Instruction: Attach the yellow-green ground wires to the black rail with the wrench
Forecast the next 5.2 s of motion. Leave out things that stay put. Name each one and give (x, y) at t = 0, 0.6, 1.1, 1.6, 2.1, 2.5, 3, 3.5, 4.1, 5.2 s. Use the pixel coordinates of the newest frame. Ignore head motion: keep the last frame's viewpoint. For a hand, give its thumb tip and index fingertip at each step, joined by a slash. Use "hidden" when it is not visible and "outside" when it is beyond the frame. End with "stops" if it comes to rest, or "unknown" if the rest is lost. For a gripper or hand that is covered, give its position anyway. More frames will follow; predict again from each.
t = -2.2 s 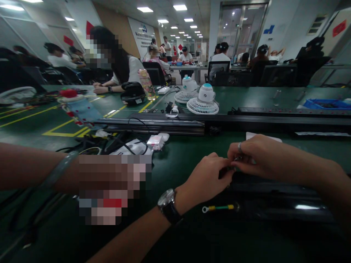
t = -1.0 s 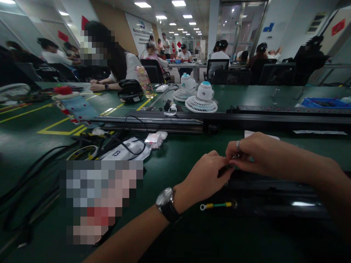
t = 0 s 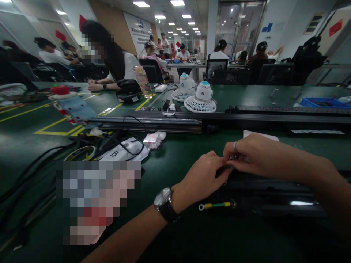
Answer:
small silver wrench: (231, 159) (231, 158) (231, 159) (232, 160) (229, 160) (231, 160) (233, 151) (268, 176) (258, 191) (245, 182)
left hand: (229, 171)/(228, 173) (231, 170)/(230, 172) (231, 171)/(230, 174) (233, 175)/(230, 173) (239, 176)/(229, 176) (236, 171)/(232, 169) (231, 164)/(230, 166) (239, 182)/(239, 180) (236, 185)/(231, 185) (228, 190)/(230, 184)
right hand: (232, 164)/(230, 165) (231, 163)/(229, 163) (230, 164)/(230, 165) (232, 169)/(232, 169) (233, 166)/(228, 168) (237, 159)/(227, 161) (237, 152)/(225, 149) (255, 174)/(256, 181) (244, 189)/(246, 198) (234, 184)/(237, 192)

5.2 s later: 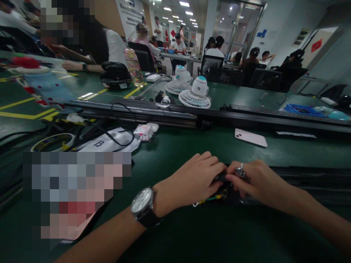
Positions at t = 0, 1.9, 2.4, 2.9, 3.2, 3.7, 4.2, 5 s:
small silver wrench: (237, 175) hidden hidden hidden (243, 172) (241, 178) (239, 180) (242, 187)
left hand: (221, 183)/(223, 177) (222, 194)/(222, 188) (224, 195)/(221, 191) (223, 190)/(222, 189) (220, 182)/(221, 182) (221, 185)/(223, 183) (221, 182)/(225, 177) (223, 187)/(226, 187)

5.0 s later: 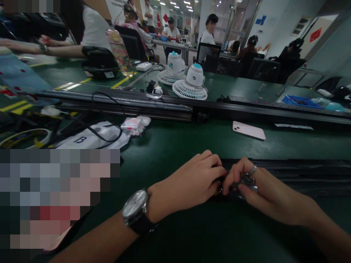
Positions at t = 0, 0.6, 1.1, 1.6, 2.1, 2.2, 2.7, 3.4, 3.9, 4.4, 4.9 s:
small silver wrench: (241, 185) (252, 174) (252, 176) (251, 177) (247, 180) (247, 181) (244, 184) (245, 184) (245, 184) (245, 181) (246, 180)
left hand: (220, 184)/(224, 185) (224, 174)/(223, 174) (216, 165)/(217, 168) (216, 167)/(217, 168) (214, 171)/(215, 172) (214, 172)/(215, 171) (215, 172)/(214, 171) (215, 173)/(212, 171) (215, 172)/(216, 172) (215, 172)/(216, 171) (216, 172)/(218, 170)
right hand: (241, 189)/(232, 190) (251, 178)/(255, 174) (251, 182)/(257, 180) (250, 182)/(255, 180) (245, 186)/(249, 185) (244, 186)/(249, 186) (243, 191)/(244, 189) (243, 190)/(245, 188) (243, 191)/(247, 189) (243, 185)/(240, 183) (244, 185)/(243, 182)

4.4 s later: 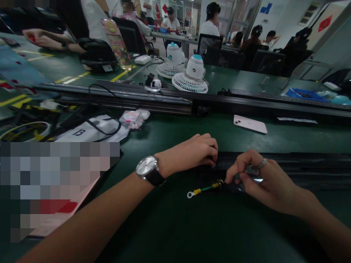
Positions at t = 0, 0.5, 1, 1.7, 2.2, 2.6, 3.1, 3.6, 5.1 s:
left hand: (213, 165)/(214, 164) (215, 165)/(217, 162) (213, 165)/(215, 165) (214, 165)/(213, 164) (210, 162)/(214, 162) (211, 163)/(220, 162) (210, 162)/(222, 161) (215, 166)/(220, 162) (213, 167)/(219, 161)
right hand: (241, 178)/(238, 175) (242, 177)/(241, 174) (243, 178)/(242, 175) (242, 179)/(240, 176) (243, 179)/(241, 176) (242, 180)/(240, 176) (242, 179)/(240, 176) (241, 177)/(239, 174) (245, 181)/(231, 175)

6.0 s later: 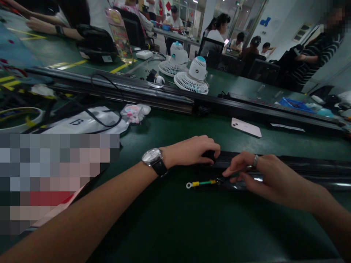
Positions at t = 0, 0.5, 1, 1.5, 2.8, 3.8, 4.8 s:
small silver wrench: (238, 173) (237, 172) (228, 163) (227, 162) (216, 168) (213, 178) (229, 185)
right hand: (241, 179)/(230, 175) (246, 174)/(235, 175) (232, 157)/(228, 158) (233, 155)/(229, 158) (221, 163)/(215, 171) (216, 183)/(210, 183) (229, 190)/(221, 194)

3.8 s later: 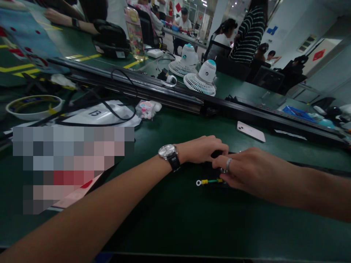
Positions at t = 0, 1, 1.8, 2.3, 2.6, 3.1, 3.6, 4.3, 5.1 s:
small silver wrench: (224, 173) (239, 181) (241, 178) (244, 176) (253, 168) (258, 161) (250, 165) (243, 166) (244, 188)
left hand: (220, 162)/(224, 159) (219, 166)/(224, 161) (138, 130)/(147, 113) (135, 135)/(144, 117) (157, 125)/(162, 111) (218, 155)/(225, 159) (223, 163)/(224, 160) stops
right hand: (226, 178)/(221, 178) (239, 185)/(231, 189) (241, 184)/(233, 185) (245, 182)/(236, 183) (255, 173)/(248, 176) (264, 157)/(260, 159) (252, 161)/(250, 164) (246, 165)/(243, 170) (250, 195)/(244, 197)

